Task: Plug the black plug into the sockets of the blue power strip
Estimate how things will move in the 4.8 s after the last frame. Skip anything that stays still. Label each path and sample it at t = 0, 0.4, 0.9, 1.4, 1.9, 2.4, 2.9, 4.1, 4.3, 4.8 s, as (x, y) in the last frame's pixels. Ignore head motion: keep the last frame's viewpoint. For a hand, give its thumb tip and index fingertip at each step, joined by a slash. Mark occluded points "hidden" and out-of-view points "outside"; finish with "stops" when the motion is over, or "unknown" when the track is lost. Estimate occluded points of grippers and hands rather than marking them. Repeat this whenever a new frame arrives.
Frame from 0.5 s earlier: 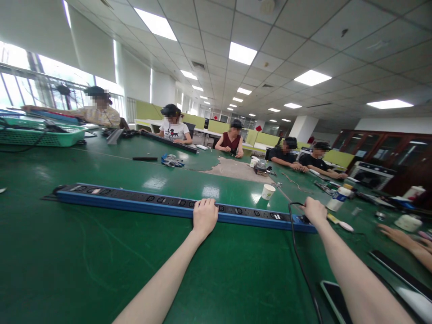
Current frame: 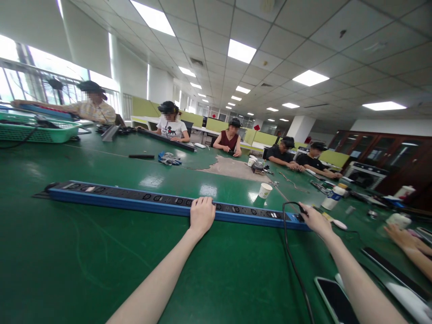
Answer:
black plug with power cord: (302, 215) (303, 214) (301, 213) (304, 215) (302, 214) (298, 212) (300, 215) (313, 212) (310, 215) (307, 215)
right hand: (304, 213)/(301, 204) (304, 213)/(304, 211) (301, 210)/(300, 207) (305, 212)/(305, 208) (302, 210)/(303, 208) (298, 210)/(301, 208) (300, 212)/(302, 209) (314, 208)/(316, 207) (312, 212)/(314, 212) (308, 211)/(310, 210)

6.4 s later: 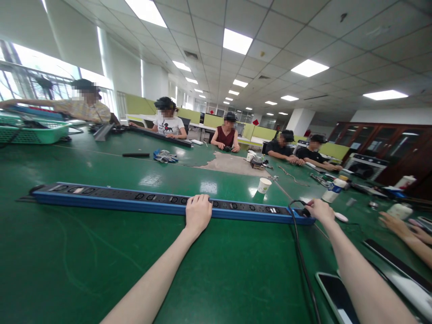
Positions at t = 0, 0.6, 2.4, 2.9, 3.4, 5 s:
black plug with power cord: (306, 212) (307, 210) outside (349, 204) (222, 163) (71, 191)
right hand: (306, 206)/(308, 205) (307, 205)/(308, 205) outside (324, 198)/(326, 190) (217, 166)/(222, 165) (66, 186)/(81, 179)

